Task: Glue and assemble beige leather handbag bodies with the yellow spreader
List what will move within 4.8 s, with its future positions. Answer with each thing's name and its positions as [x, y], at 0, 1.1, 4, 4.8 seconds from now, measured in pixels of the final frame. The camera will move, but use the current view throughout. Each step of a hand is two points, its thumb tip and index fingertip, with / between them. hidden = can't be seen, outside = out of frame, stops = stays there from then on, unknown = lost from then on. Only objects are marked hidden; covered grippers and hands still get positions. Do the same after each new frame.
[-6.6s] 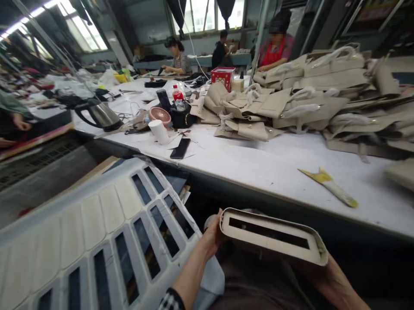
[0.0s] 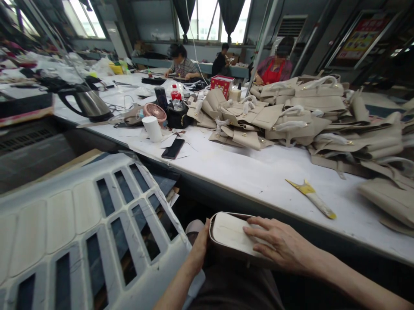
beige leather handbag body: [241, 248] [253, 255] [255, 259] [259, 259]
cream oblong bag base panel: [245, 235] [258, 236] [261, 241] [266, 244]
right hand: [256, 247]/[245, 236] [231, 238]/[233, 230] [223, 239]/[224, 224] [224, 238]/[224, 222]

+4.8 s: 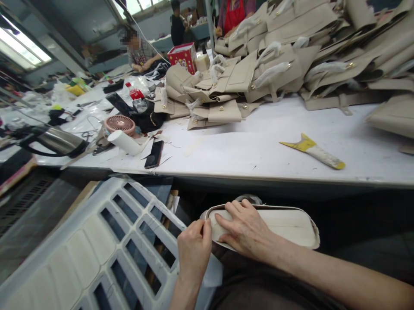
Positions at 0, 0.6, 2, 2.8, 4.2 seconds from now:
beige leather handbag body: [262, 245] [261, 244] [262, 243] [256, 239] [249, 232]
cream oblong bag base panel: [265, 228] [265, 228] [265, 227] [256, 227] [250, 226]
left hand: [207, 220]/[209, 234] [209, 221]/[208, 235] [214, 218]/[216, 208] [225, 222]/[233, 208] [312, 236]/[314, 238]
right hand: [220, 236]/[217, 219] [221, 237]/[218, 218] [222, 237]/[219, 219] [315, 194]/[306, 202] [320, 220]/[295, 222]

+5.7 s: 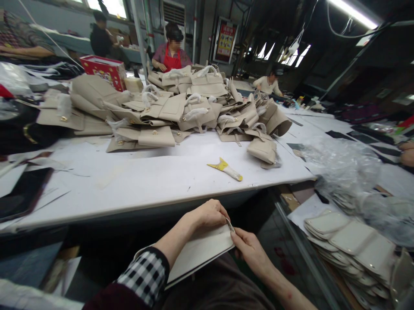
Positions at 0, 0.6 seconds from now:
right hand: [230, 233]/[229, 244] [229, 222]/[235, 244]

